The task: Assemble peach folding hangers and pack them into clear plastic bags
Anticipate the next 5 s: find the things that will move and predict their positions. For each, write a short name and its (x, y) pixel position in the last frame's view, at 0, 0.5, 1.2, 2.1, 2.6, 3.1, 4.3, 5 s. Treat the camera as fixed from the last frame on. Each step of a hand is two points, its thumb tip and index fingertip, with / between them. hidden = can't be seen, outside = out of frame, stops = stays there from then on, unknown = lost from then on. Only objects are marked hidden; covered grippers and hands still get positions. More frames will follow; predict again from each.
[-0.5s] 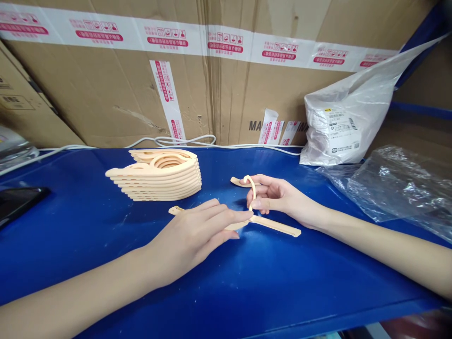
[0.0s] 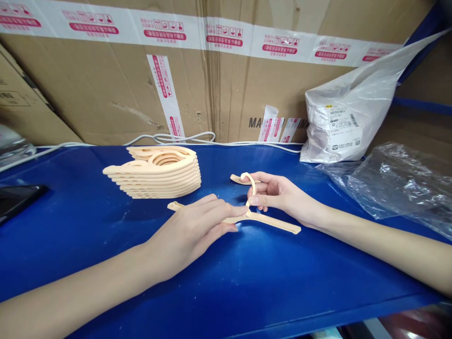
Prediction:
peach folding hanger: (248, 213) (247, 212) (245, 211) (243, 213) (238, 212) (231, 211) (225, 208) (227, 213)
left hand: (233, 227)/(246, 215) (232, 221)/(245, 210) (234, 222)/(248, 205) (233, 220)/(244, 204) (229, 212)/(234, 202) (234, 214)/(231, 219) (229, 204)/(234, 210) (234, 207)/(239, 207)
right hand: (247, 203)/(238, 180) (246, 200)/(239, 179) (249, 195)/(238, 175) (246, 198)/(236, 181) (247, 203)/(237, 182) (248, 247)/(243, 231) (247, 223)/(247, 219) (248, 222)/(243, 213)

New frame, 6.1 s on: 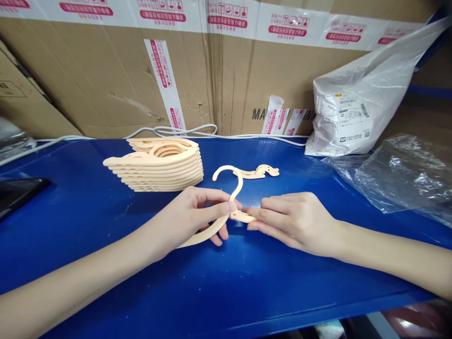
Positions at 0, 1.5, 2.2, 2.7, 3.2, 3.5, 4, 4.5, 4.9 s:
peach folding hanger: (232, 211) (239, 218) (240, 224) (274, 216) (279, 188) (284, 182) (280, 181) (267, 184) (259, 190)
small peach hanger clip: (260, 170) (260, 170) (260, 170) (260, 170) (259, 169) (262, 167) (234, 186) (236, 199) (239, 206)
small peach hanger clip: (258, 175) (258, 175) (258, 175) (258, 175) (262, 171) (264, 170) (237, 191) (236, 209) (239, 213)
left hand: (241, 204)/(244, 213) (242, 226)/(223, 226) (244, 233)/(222, 233) (246, 235)/(233, 234) (258, 198)/(259, 199) (260, 192)/(269, 172) (235, 218)/(237, 190) (226, 213)/(231, 203) (234, 213)/(234, 219)
right hand: (252, 224)/(251, 217) (251, 229)/(254, 188) (256, 216)/(254, 170) (263, 200)/(263, 204) (280, 172)/(269, 173) (293, 163)/(284, 166) (295, 167)/(285, 171) (261, 185)/(264, 181) (257, 201)/(260, 200)

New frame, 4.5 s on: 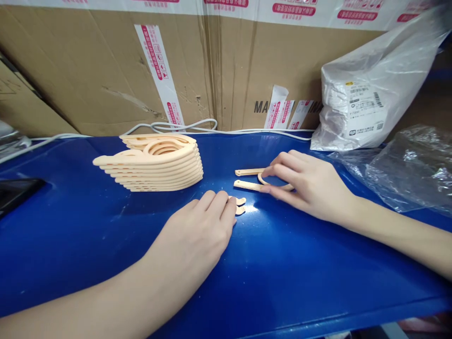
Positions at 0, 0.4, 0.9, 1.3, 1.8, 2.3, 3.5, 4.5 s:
peach folding hanger: (272, 183) (263, 189) (292, 177) (288, 175) (293, 173) (293, 171) (295, 178) (302, 177)
small peach hanger clip: (239, 202) (242, 211) (231, 182) (234, 203) (234, 208) (236, 207) (237, 214) (243, 221)
left hand: (227, 216)/(233, 204) (236, 216)/(236, 223) (231, 190)/(236, 188) (238, 207)/(246, 196) (241, 210)/(241, 208) (239, 211)/(227, 223) (250, 226)/(224, 226) (252, 227)/(223, 226)
right hand: (265, 184)/(268, 179) (262, 203)/(264, 201) (270, 215)/(266, 209) (265, 216)/(264, 206) (269, 211)/(264, 203) (267, 210)/(265, 203) (265, 221)/(264, 215) (270, 224)/(267, 212)

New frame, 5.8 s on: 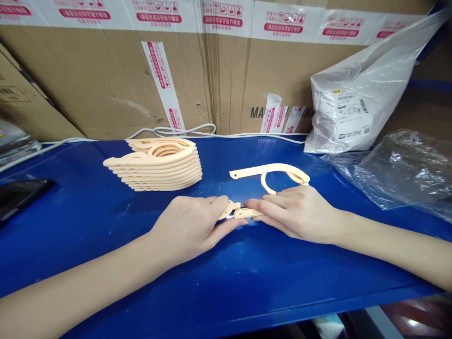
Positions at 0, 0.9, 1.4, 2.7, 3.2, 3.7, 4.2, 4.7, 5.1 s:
peach folding hanger: (286, 175) (285, 175) (284, 175) (279, 181) (278, 180) (277, 180) (278, 179) (260, 191) (279, 198)
left hand: (246, 221)/(221, 218) (242, 217)/(218, 220) (243, 214)/(217, 218) (237, 215)/(215, 218) (237, 215)/(215, 221) (238, 216)/(218, 219) (243, 219)/(222, 218) (239, 215)/(228, 217) (244, 227)/(228, 230)
right hand: (256, 216)/(249, 205) (254, 214)/(248, 205) (254, 213)/(249, 205) (255, 217)/(246, 212) (254, 218)/(247, 214) (254, 217)/(247, 214) (253, 215)/(245, 210) (261, 205)/(253, 197) (263, 177)/(258, 181)

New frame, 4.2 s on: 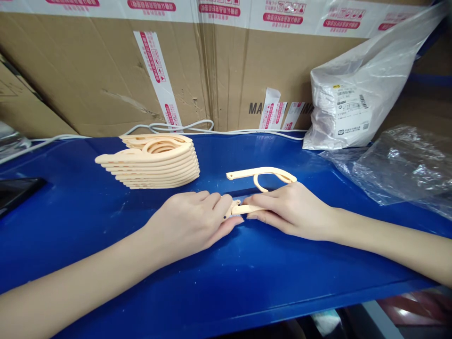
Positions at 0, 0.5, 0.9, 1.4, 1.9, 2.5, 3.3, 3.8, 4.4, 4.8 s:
peach folding hanger: (277, 175) (259, 188) (278, 194) (276, 202) (271, 198) (269, 195) (267, 194) (268, 195) (266, 203) (250, 199)
small peach hanger clip: (230, 208) hidden hidden hidden (239, 187) (233, 189) (245, 197) (237, 207) (236, 203) (233, 196)
left hand: (242, 217)/(220, 216) (237, 213)/(226, 215) (242, 224)/(226, 228) (220, 273)/(230, 269) (225, 218)/(241, 219) (218, 203)/(239, 201) (227, 222)/(240, 216) (228, 221)/(243, 218) (227, 219)/(238, 215) (226, 205)/(232, 204)
right hand: (252, 212)/(244, 207) (260, 202)/(252, 194) (262, 173)/(257, 177) (261, 179)/(252, 179) (261, 178)/(252, 173) (262, 174)/(255, 170) (258, 178)/(253, 172) (257, 186)/(252, 176) (258, 198)/(246, 187) (259, 196)/(247, 191)

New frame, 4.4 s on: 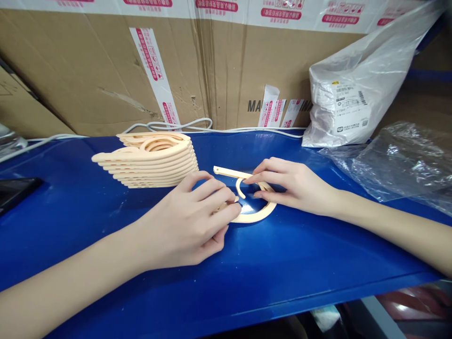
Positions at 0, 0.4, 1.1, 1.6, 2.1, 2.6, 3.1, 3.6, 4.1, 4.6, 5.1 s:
peach folding hanger: (264, 200) (248, 196) (223, 204) (224, 215) (225, 217) (218, 215) (219, 213) (217, 213) (213, 209) (217, 222) (229, 216)
small peach hanger clip: (234, 201) (231, 194) (224, 178) (227, 187) (229, 192) (230, 193) (229, 192) (228, 190) (224, 187) (225, 187) hidden
small peach hanger clip: (221, 195) (221, 195) (221, 195) (221, 195) (249, 204) (277, 188) (268, 181) (270, 182) (262, 183) (265, 180) (263, 186)
left hand: (225, 216)/(236, 212) (224, 202)/(230, 201) (206, 188)/(206, 197) (227, 196)/(212, 192) (222, 208)/(226, 189) (217, 197)/(221, 197) (218, 194)/(214, 198) (207, 194)/(210, 199) (202, 190)/(208, 194) (218, 196)/(228, 183) (237, 225)/(227, 221)
right hand: (257, 195)/(244, 184) (257, 194)/(245, 188) (256, 209)/(243, 206) (247, 207)/(258, 205) (255, 185)/(252, 190) (265, 180)/(260, 192) (256, 207)/(252, 205) (257, 184)/(268, 180) (265, 186)/(261, 187) (257, 187)/(260, 183) (258, 191)/(264, 190)

